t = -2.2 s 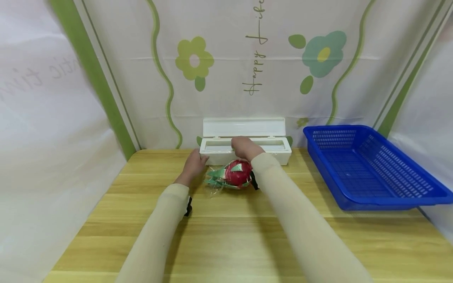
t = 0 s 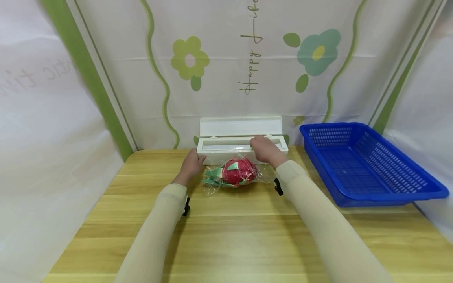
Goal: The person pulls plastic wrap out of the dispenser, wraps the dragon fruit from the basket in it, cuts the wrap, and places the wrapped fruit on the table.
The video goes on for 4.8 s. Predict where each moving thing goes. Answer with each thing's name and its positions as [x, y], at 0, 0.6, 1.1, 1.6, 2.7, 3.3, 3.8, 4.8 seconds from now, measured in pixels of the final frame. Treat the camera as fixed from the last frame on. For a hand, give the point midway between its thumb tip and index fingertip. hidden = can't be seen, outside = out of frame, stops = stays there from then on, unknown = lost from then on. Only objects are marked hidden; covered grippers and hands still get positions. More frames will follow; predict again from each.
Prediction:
small green cutter slider: [252, 148] [256, 148] [262, 147] [269, 147] [278, 147] [282, 145] stops
right hand: [256, 150] [261, 150] [267, 149] [275, 149] [284, 149] [287, 149] [287, 150] [288, 145]

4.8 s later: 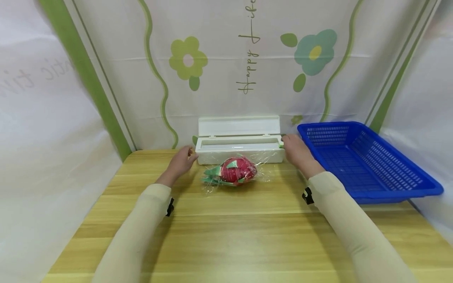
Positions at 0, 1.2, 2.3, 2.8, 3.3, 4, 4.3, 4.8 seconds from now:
left hand: [194, 152] [207, 154] [205, 154] [205, 158] [204, 164] [205, 170] [204, 168] [216, 169]
right hand: [286, 144] [270, 151] [273, 151] [274, 155] [277, 162] [275, 170] [277, 170] [263, 165]

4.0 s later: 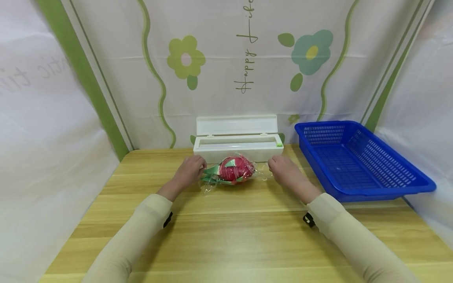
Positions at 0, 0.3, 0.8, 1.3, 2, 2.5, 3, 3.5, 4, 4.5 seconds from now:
left hand: [203, 169] [202, 167] [215, 168] [220, 172] stops
right hand: [272, 168] [274, 169] [261, 163] [251, 167] [256, 166] [261, 160] unknown

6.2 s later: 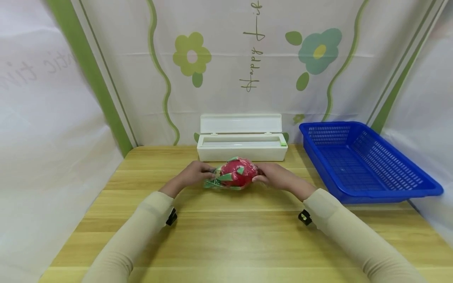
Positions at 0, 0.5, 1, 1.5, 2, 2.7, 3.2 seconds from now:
right hand: [252, 177] [252, 174] [252, 173] [262, 168] [258, 160] stops

